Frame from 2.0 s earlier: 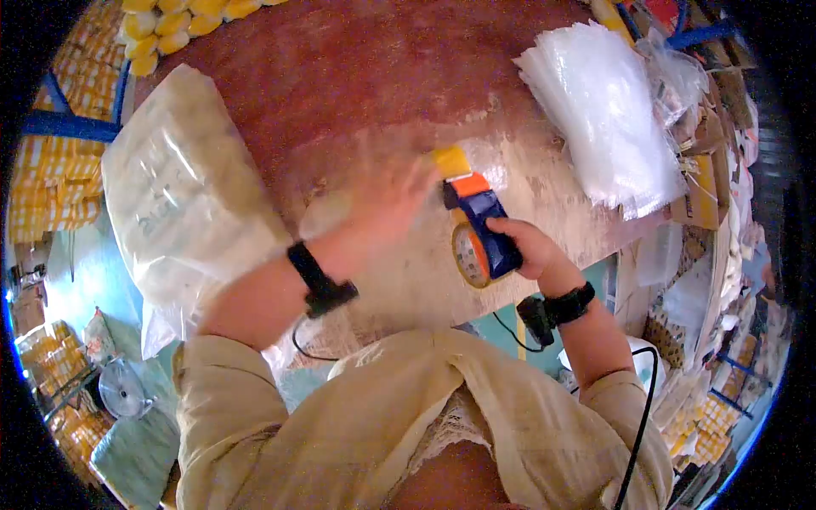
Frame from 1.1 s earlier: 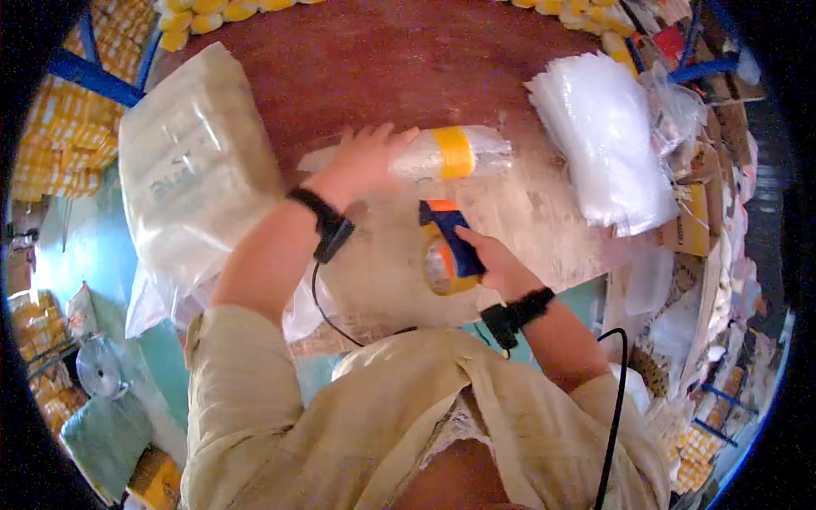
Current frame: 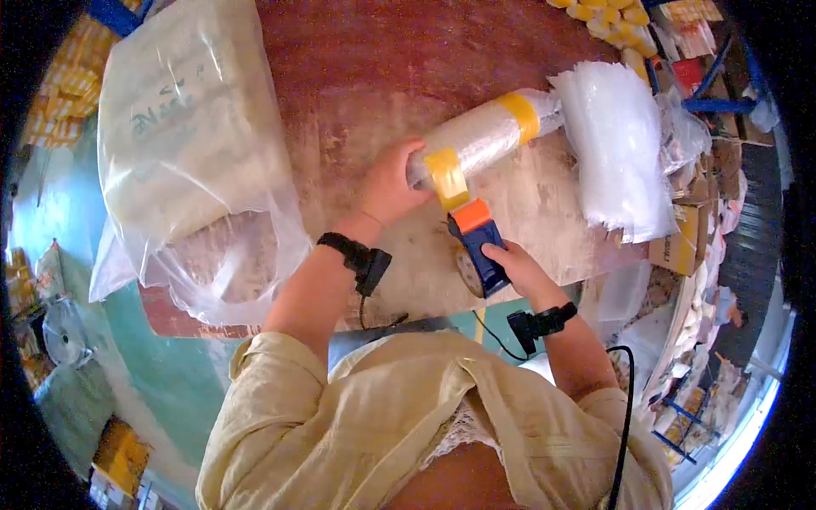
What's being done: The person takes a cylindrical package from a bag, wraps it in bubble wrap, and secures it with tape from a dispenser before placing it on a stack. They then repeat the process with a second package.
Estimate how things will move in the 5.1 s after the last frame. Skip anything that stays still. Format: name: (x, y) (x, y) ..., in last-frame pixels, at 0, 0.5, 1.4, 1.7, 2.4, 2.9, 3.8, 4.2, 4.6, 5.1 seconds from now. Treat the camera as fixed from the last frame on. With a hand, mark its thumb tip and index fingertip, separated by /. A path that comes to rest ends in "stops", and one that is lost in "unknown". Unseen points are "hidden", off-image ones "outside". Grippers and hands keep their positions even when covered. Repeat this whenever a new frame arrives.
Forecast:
bubble-wrapped cylindrical package with yellow tape: (482, 135) (497, 138) (418, 131) (399, 128) (365, 105) (397, 126) (390, 122) (377, 118) (389, 122) (391, 115)
blue and orange tape dispenser: (478, 247) (490, 233) (442, 222) (466, 242) (464, 225) (503, 250) (437, 231) (434, 231) (446, 242) (507, 212)
left hand: (431, 190)/(421, 145) (484, 161)/(496, 107) (416, 165)/(440, 138) (371, 137)/(400, 107) (343, 125)/(357, 85) (398, 174)/(396, 114) (373, 144)/(364, 101) (355, 130)/(346, 94) (370, 148)/(355, 101) (397, 132)/(376, 89)
right hand: (484, 242)/(474, 249) (475, 224)/(472, 238) (426, 227)/(434, 229) (459, 249)/(462, 252) (446, 221)/(451, 227) (486, 249)/(491, 247) (412, 223)/(420, 226) (410, 218)/(418, 220) (412, 208)/(423, 233) (489, 225)/(503, 213)

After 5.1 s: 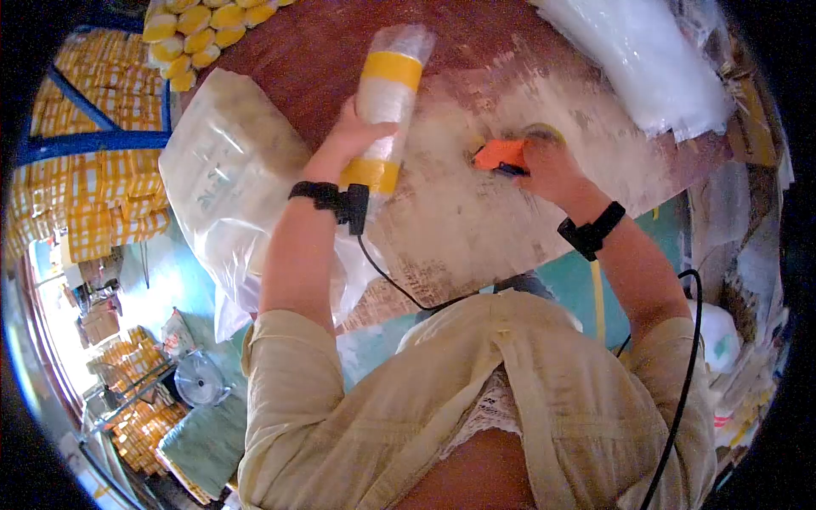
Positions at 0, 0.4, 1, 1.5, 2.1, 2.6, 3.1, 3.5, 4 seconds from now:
bubble-wrapped cylindrical package with yellow tape: (386, 112) (410, 138) (429, 188) (451, 205) (429, 181) (442, 249) (405, 247) (402, 166) (408, 164)
blue and orange tape dispenser: (514, 153) (533, 141) (533, 141) (533, 141) (523, 140) (530, 209) (503, 249) (492, 216) (432, 184)
left hand: (394, 125)/(366, 97) (405, 158)/(392, 135) (402, 186)/(390, 176) (408, 202)/(426, 172) (437, 218)/(411, 152) (482, 289)/(461, 252) (455, 278)/(424, 235) (392, 121)/(355, 101) (371, 106)/(358, 113)
right hand: (519, 172)/(529, 155) (407, 145)/(427, 98) (443, 167)/(429, 139) (423, 153)/(420, 123) (524, 162)/(523, 132) (570, 158)/(545, 174) (512, 195)/(504, 216) (516, 204)/(501, 212) (446, 157)/(440, 174)

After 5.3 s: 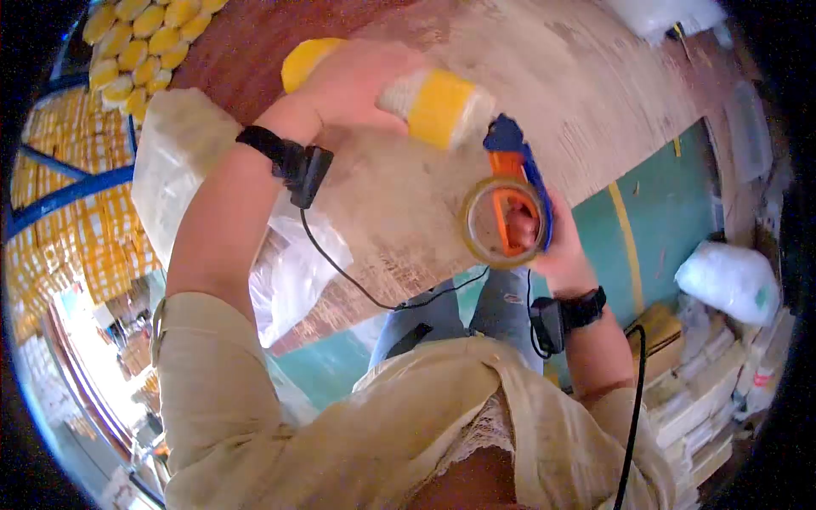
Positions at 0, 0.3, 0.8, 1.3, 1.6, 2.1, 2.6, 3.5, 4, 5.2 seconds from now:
bubble-wrapped cylindrical package with yellow tape: (386, 92) (392, 87) (401, 87) (415, 95) (417, 90) (412, 85) (422, 81) (388, 89) (392, 96) (404, 107)
blue and orange tape dispenser: (509, 198) (491, 201) (472, 257) (503, 272) (527, 268) (525, 264) (441, 232) (430, 246) (468, 194) (440, 291)
left hand: (394, 126)/(421, 60) (395, 117)/(426, 56) (401, 125)/(446, 87) (435, 150)/(475, 121) (458, 146)/(480, 123) (449, 144)/(474, 120) (432, 124)/(484, 102) (372, 125)/(423, 72) (422, 86)/(409, 46) (405, 125)/(382, 98)
right hand: (540, 181)/(519, 189) (505, 218)/(490, 198) (494, 240)/(475, 253) (515, 260)/(497, 266) (533, 247)/(525, 268) (534, 245)/(523, 262) (453, 205)/(429, 215) (439, 221)/(418, 233) (492, 192)/(462, 184) (465, 287)/(433, 292)

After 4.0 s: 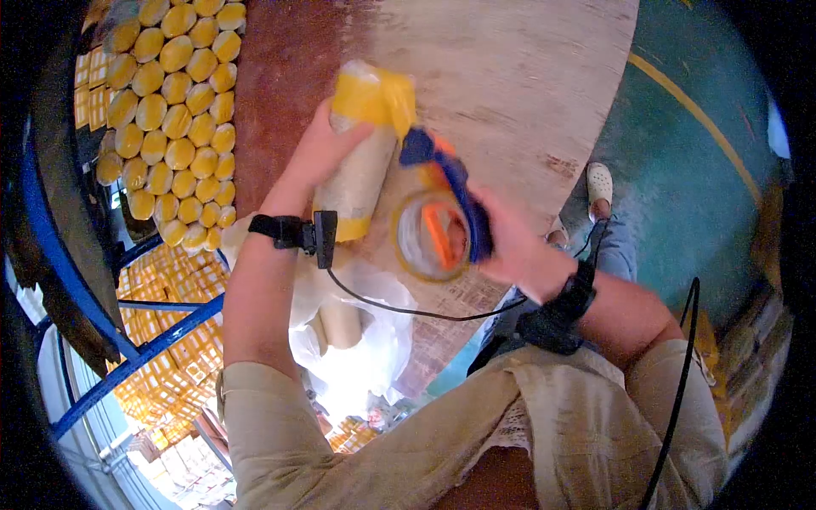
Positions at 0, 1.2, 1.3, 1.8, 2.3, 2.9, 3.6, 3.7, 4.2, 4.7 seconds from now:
bubble-wrapped cylindrical package with yellow tape: (360, 150) (375, 153) (374, 153) (399, 144) (414, 127) (409, 129) (405, 130) (395, 139) (367, 145) (375, 120)
blue and orange tape dispenser: (441, 207) (473, 302) (473, 303) (469, 291) (538, 196) (444, 256) (568, 182) (563, 123) outside outside
left hand: (372, 128)/(347, 100) (378, 170)/(359, 154) (375, 165)/(361, 153) (378, 201)/(365, 163) (423, 141)/(412, 80) (420, 120)/(400, 90) (366, 200)/(329, 142) (360, 209)/(311, 172) (391, 190)/(336, 131) (427, 130)/(395, 56)
right hand: (479, 186)/(440, 196) (500, 292)/(473, 307) (501, 294)/(474, 309) (485, 272)/(466, 291) (569, 186)/(533, 190) (456, 219)/(433, 235) (588, 183)/(581, 199) (582, 137)/(591, 129) (502, 16)/outside (476, 93)/(471, 108)

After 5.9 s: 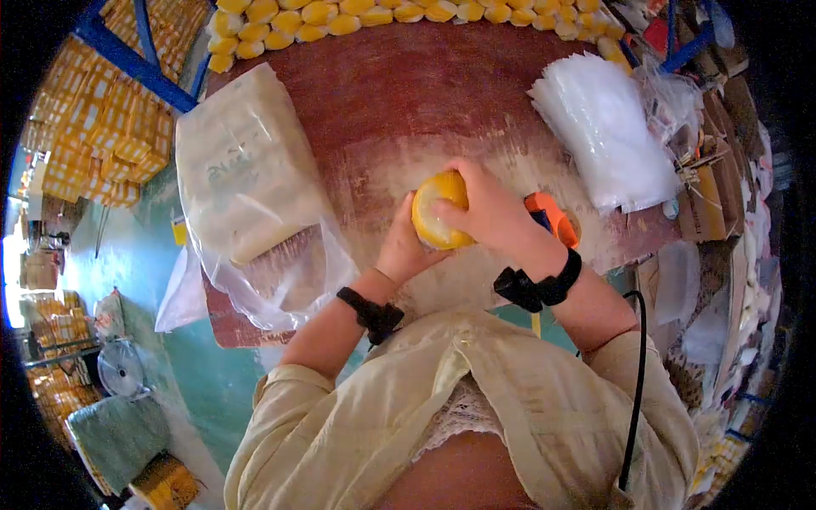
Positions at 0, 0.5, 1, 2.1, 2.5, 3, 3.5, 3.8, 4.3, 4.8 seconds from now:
bubble-wrapped cylindrical package with yellow tape: (441, 212) (414, 208) (426, 204) (347, 201) (346, 195) outside outside outside outside hidden
large clear plastic bag of packages: (255, 194) (255, 194) (255, 194) (255, 194) (255, 194) (255, 194) (255, 194) (255, 194) (255, 194) (238, 201)
left hand: (451, 248)/(415, 190) (426, 204)/(401, 168) (373, 174)/(410, 163) (327, 136)/(331, 140) (345, 147)/(333, 139) (393, 290)/(397, 256) (390, 260)/(387, 233) (412, 272)/(415, 259) (370, 248)/(370, 221) (275, 269)/(272, 265)
right hand: (438, 202)/(451, 167) (480, 154)/(464, 143) (495, 198)/(464, 185) (430, 268)/(431, 200) (419, 261)/(433, 197) outside outside outside (276, 180)/(261, 144) (273, 212)/(271, 208)

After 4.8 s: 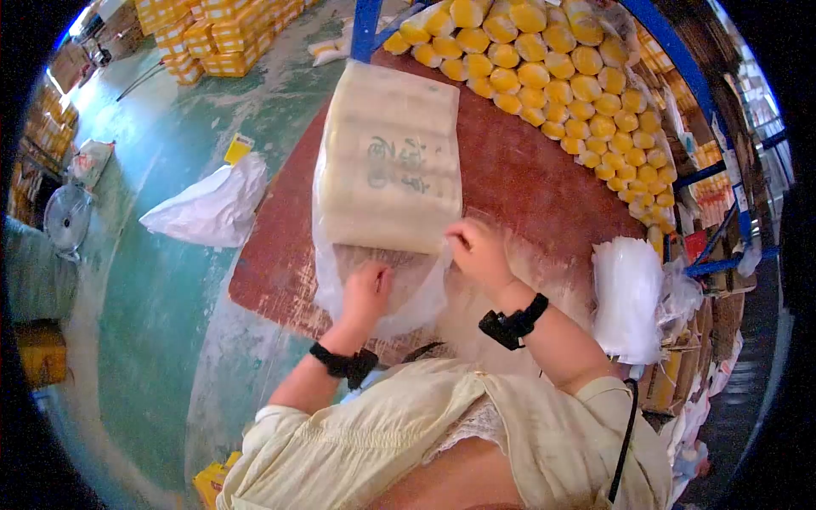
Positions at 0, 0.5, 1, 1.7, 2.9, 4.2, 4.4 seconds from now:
cream cylindrical package with green print: (385, 231) (384, 229) (392, 247) (463, 344) (449, 353) (455, 355) (457, 350)
clear bubble wrap sleeve: hidden hidden hidden (631, 271) (526, 257) (521, 257) (516, 267)
large clear plastic bag of packages: (388, 191) (379, 179) (399, 196) (407, 209) stops
left hand: (387, 276)/(386, 271) (359, 213)/(372, 177) (383, 272)/(385, 229) (474, 419)/(464, 390) (451, 390)/(440, 357) (452, 401)/(446, 358) (459, 390)/(451, 348)
right hand: (452, 238)/(448, 232) (502, 332)/(502, 321) (636, 357)/(645, 353) (587, 292)/(584, 284) (504, 307)/(499, 300) (498, 306)/(496, 304) (510, 297)/(507, 299)

